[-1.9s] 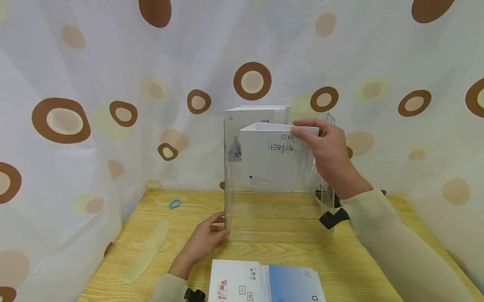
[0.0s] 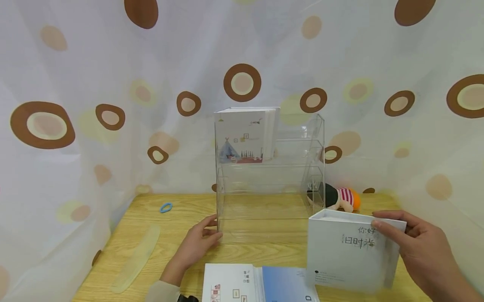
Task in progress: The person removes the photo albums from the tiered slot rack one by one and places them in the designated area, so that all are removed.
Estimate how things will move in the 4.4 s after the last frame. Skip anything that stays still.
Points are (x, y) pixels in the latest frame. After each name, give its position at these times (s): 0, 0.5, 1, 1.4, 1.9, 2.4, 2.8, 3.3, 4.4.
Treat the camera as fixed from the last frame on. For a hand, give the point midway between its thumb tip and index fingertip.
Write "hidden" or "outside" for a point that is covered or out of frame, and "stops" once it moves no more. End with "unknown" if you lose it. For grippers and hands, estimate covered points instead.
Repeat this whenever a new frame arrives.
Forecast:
white photo album with black Chinese lettering: (353, 253) (365, 278) (372, 291) (368, 295) (361, 291) (352, 288) (348, 287) (343, 286) (341, 287)
right hand: (370, 217) (378, 235) (381, 253) (373, 256) (364, 250) (355, 250) (351, 250) (346, 250) (344, 253)

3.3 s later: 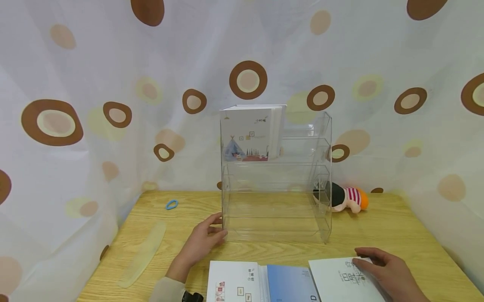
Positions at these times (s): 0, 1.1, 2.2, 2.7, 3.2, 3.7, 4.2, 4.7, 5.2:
right hand: (353, 250) (350, 253) (332, 191) (317, 163) (303, 131) (290, 112) (272, 107) (267, 107) (267, 106)

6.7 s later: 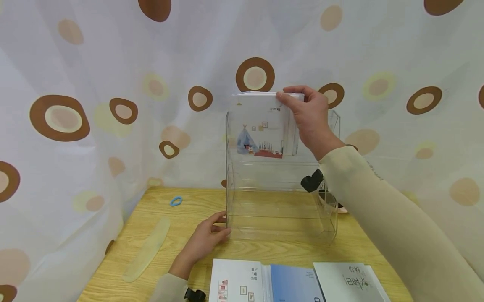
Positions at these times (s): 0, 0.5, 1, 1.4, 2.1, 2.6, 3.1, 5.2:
white photo album with teepee illustration: (267, 125) (277, 127) (289, 131) (303, 143) (334, 176) (359, 204) (384, 230) hidden
right hand: (284, 94) (296, 96) (310, 100) (325, 110) (356, 144) (380, 173) (401, 198) unknown

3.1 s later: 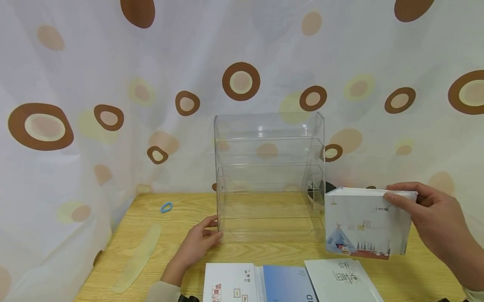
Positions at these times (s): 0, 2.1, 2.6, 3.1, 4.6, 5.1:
white photo album with teepee illustration: (368, 224) hidden hidden (408, 280) (396, 281) hidden

